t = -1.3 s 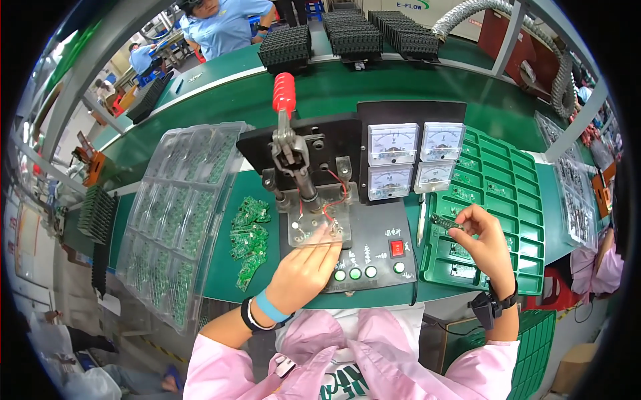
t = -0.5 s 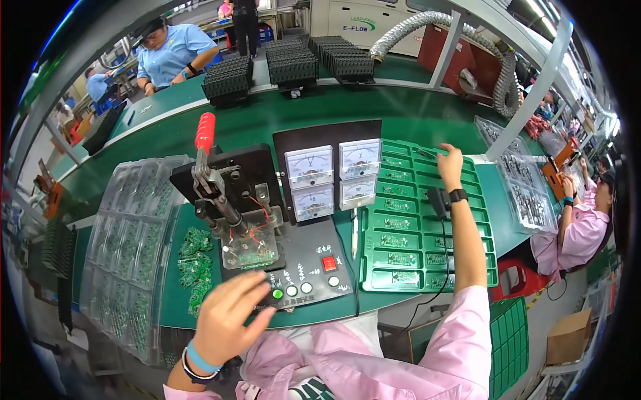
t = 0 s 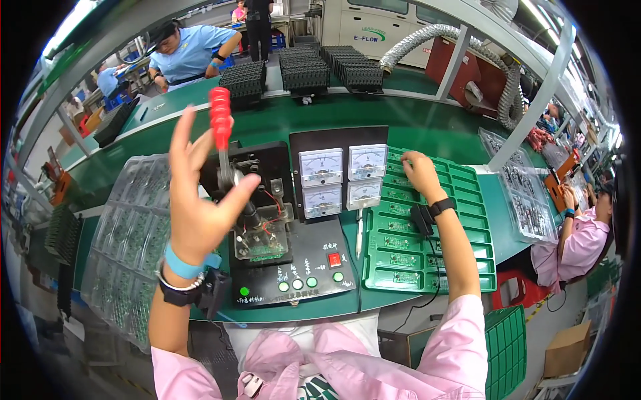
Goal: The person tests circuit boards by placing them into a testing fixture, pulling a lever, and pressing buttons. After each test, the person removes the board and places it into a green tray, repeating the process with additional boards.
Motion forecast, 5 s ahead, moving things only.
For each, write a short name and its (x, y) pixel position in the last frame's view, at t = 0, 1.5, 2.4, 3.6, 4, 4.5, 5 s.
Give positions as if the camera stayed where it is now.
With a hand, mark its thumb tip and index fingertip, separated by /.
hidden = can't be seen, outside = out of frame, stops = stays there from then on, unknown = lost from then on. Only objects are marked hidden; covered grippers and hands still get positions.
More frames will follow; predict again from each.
red-handled clamp lever: (220, 115) (223, 106) (229, 126) (229, 126) (229, 126) (235, 231) (241, 235)
small green circuit board: (408, 161) hidden hidden (431, 165) stops
small green circuit board: (265, 253) (265, 253) (292, 245) (403, 229) (434, 197) stops
left hand: (247, 196)/(223, 144) (239, 282)/(224, 251) (262, 272)/(262, 259) (275, 278)/(281, 261) (271, 266)/(266, 231) (247, 279)/(228, 258) (266, 302)/(241, 271)
right hand: (405, 163)/(402, 160) (222, 170)/(201, 133) (307, 250)/(314, 241) (416, 240)/(422, 235) (442, 190)/(442, 188) (434, 196)/(435, 186) (433, 200)/(432, 190)

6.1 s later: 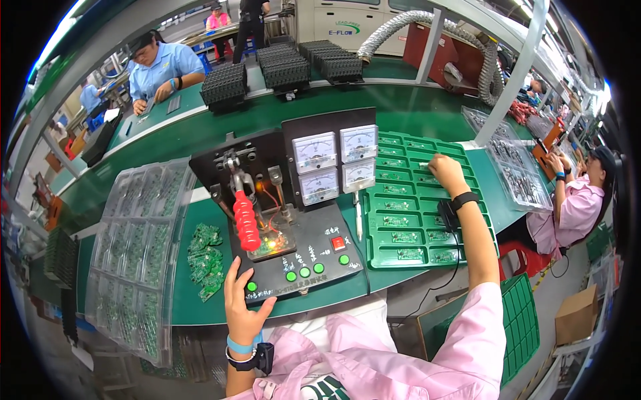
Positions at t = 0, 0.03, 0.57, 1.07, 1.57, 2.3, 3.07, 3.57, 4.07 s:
red-handled clamp lever: (246, 222) (246, 222) (246, 222) (258, 219) (217, 102) (225, 118) (225, 118) (242, 216) (228, 118)
small green circuit board: (427, 167) (429, 167) (430, 180) stops
small green circuit board: (270, 246) (270, 246) (270, 246) (270, 246) (270, 246) (274, 242) (436, 186) (432, 206) (439, 207)
small green circuit board: hidden hidden hidden hidden hidden (215, 279) (266, 248) (273, 246) (273, 246)
left hand: (276, 297)/(251, 271) (277, 297)/(251, 270) (283, 299)/(253, 273) (280, 298)/(261, 282) (279, 298)/(260, 281) (210, 292)/(207, 279) (294, 286)/(287, 256) (281, 261)/(260, 219) (257, 294)/(242, 266)
right hand: (435, 164)/(433, 160) (435, 164)/(433, 161) (318, 298)/(308, 286) (290, 271)/(280, 251) (232, 187)/(203, 160) (289, 238)/(287, 225) (445, 189)/(447, 185) (441, 208)/(438, 200) (322, 297)/(309, 280)

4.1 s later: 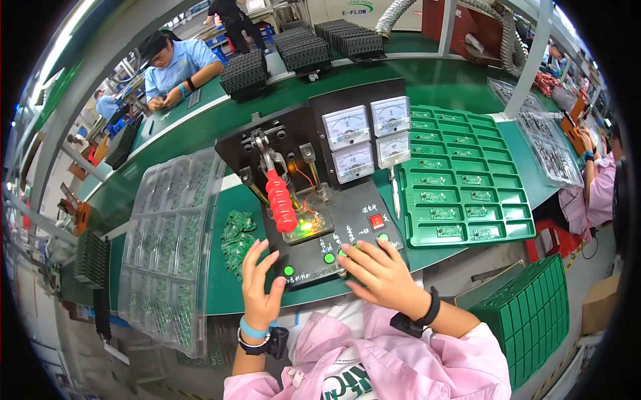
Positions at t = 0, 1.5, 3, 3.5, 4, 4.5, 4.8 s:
red-handled clamp lever: (280, 202) (280, 202) (280, 202) (280, 202) (280, 202) (280, 202) (295, 199)
small green circuit board: (306, 229) (305, 228) (470, 167) stops
small green circuit board: hidden (245, 269) (304, 229) stops
left hand: (291, 280)/(275, 252) (250, 277)/(242, 266) (323, 266)/(295, 212) (313, 283)/(283, 229) (282, 275)/(265, 238) (294, 275)/(281, 223) (296, 273)/(279, 227)
right hand: (358, 279)/(344, 263) (318, 225)/(319, 213) (478, 163)/(480, 160) (417, 224)/(415, 207) (346, 281)/(338, 262) (343, 272)/(339, 260) (300, 242)/(284, 234)

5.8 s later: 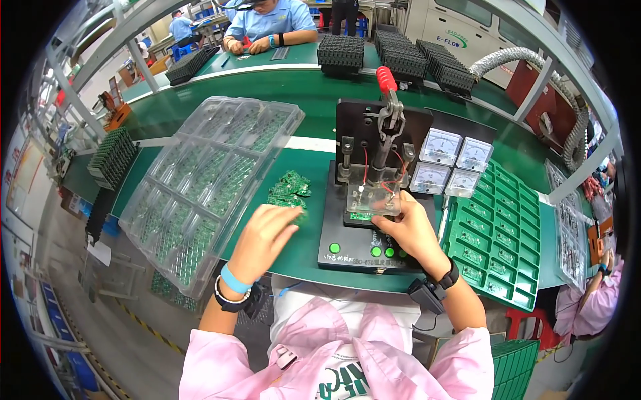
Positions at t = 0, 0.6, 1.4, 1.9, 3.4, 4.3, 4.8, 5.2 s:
small green circuit board: (365, 216) (428, 221) (446, 228) (518, 197) (511, 197) stops
small green circuit board: (296, 216) (369, 219) (363, 214) stops
left hand: (294, 229)/(297, 210) (356, 230)/(371, 214) (358, 235)/(372, 220) (369, 250)/(372, 230) (336, 249)/(329, 220) (335, 247)/(332, 229) (281, 219)/(284, 207) (283, 222)/(285, 206)
right hand: (374, 222)/(378, 205) (412, 224)/(416, 220) (449, 242)/(452, 226) (516, 199)/(519, 190) (371, 282)/(377, 259) (402, 106)/(396, 75) (378, 221)/(384, 212) (373, 220)/(382, 207)

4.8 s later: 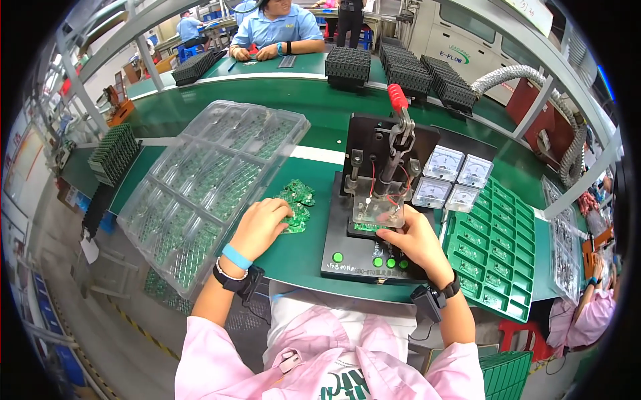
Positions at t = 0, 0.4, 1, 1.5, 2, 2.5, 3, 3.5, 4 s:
red-handled clamp lever: (398, 98) (398, 98) (398, 98) (398, 98) (398, 98) (391, 94) (373, 195) stops
small green circuit board: (369, 227) (368, 228) (497, 202) (520, 214) (519, 212) (516, 210) stops
small green circuit board: (291, 222) (291, 224) (273, 227) (327, 245) (365, 233) (367, 225) (356, 227) (356, 227) hidden
left hand: (285, 226)/(289, 215) (288, 230)/(291, 214) (276, 233)/(279, 221) (322, 246)/(332, 236) (360, 253)/(373, 233) (376, 266)/(378, 233) (340, 275)/(331, 241) (338, 278)/(324, 246) (341, 275)/(334, 252)
right hand: (381, 233)/(387, 225) (376, 231)/(385, 220) (499, 203)/(502, 197) (527, 215)/(528, 212) (486, 189)/(488, 169) (385, 116)/(394, 95) (404, 280)/(409, 264) (367, 297)/(380, 270) (350, 250)/(356, 220)

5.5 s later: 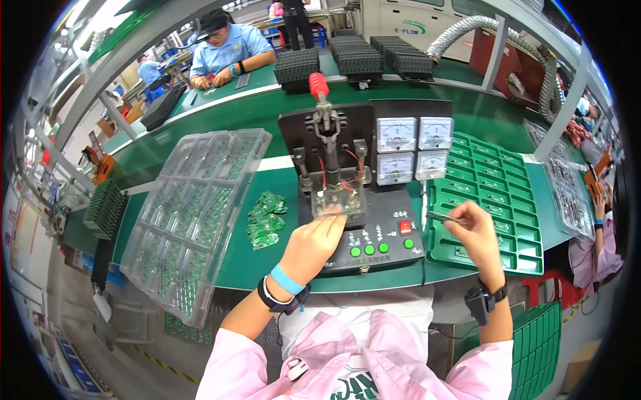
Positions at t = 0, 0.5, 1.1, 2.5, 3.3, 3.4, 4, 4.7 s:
red-handled clamp lever: (319, 86) (319, 86) (316, 186) (324, 86) stops
small green circuit board: (443, 218) (529, 242) (530, 235) hidden hidden hidden hidden hidden
small green circuit board: (339, 219) (339, 223) (342, 220) (342, 220) (354, 212) (354, 211) (516, 213) (519, 218)
small green circuit board: hidden hidden hidden hidden (327, 239) (333, 238) (342, 218) (335, 216)
left hand: (331, 236)/(340, 221) (349, 261)/(357, 236) (324, 224)/(323, 201) (295, 248)/(286, 225) (308, 244)/(319, 233) (314, 242)/(326, 231) (339, 245)/(348, 223) (345, 256)/(349, 216)
right hand: (445, 227)/(451, 221) (536, 238)/(539, 233) (481, 244)/(485, 232) (339, 117)/(330, 79) (354, 220)/(358, 208) (357, 221)/(362, 209) (516, 213)/(522, 208) (516, 219)/(519, 216)

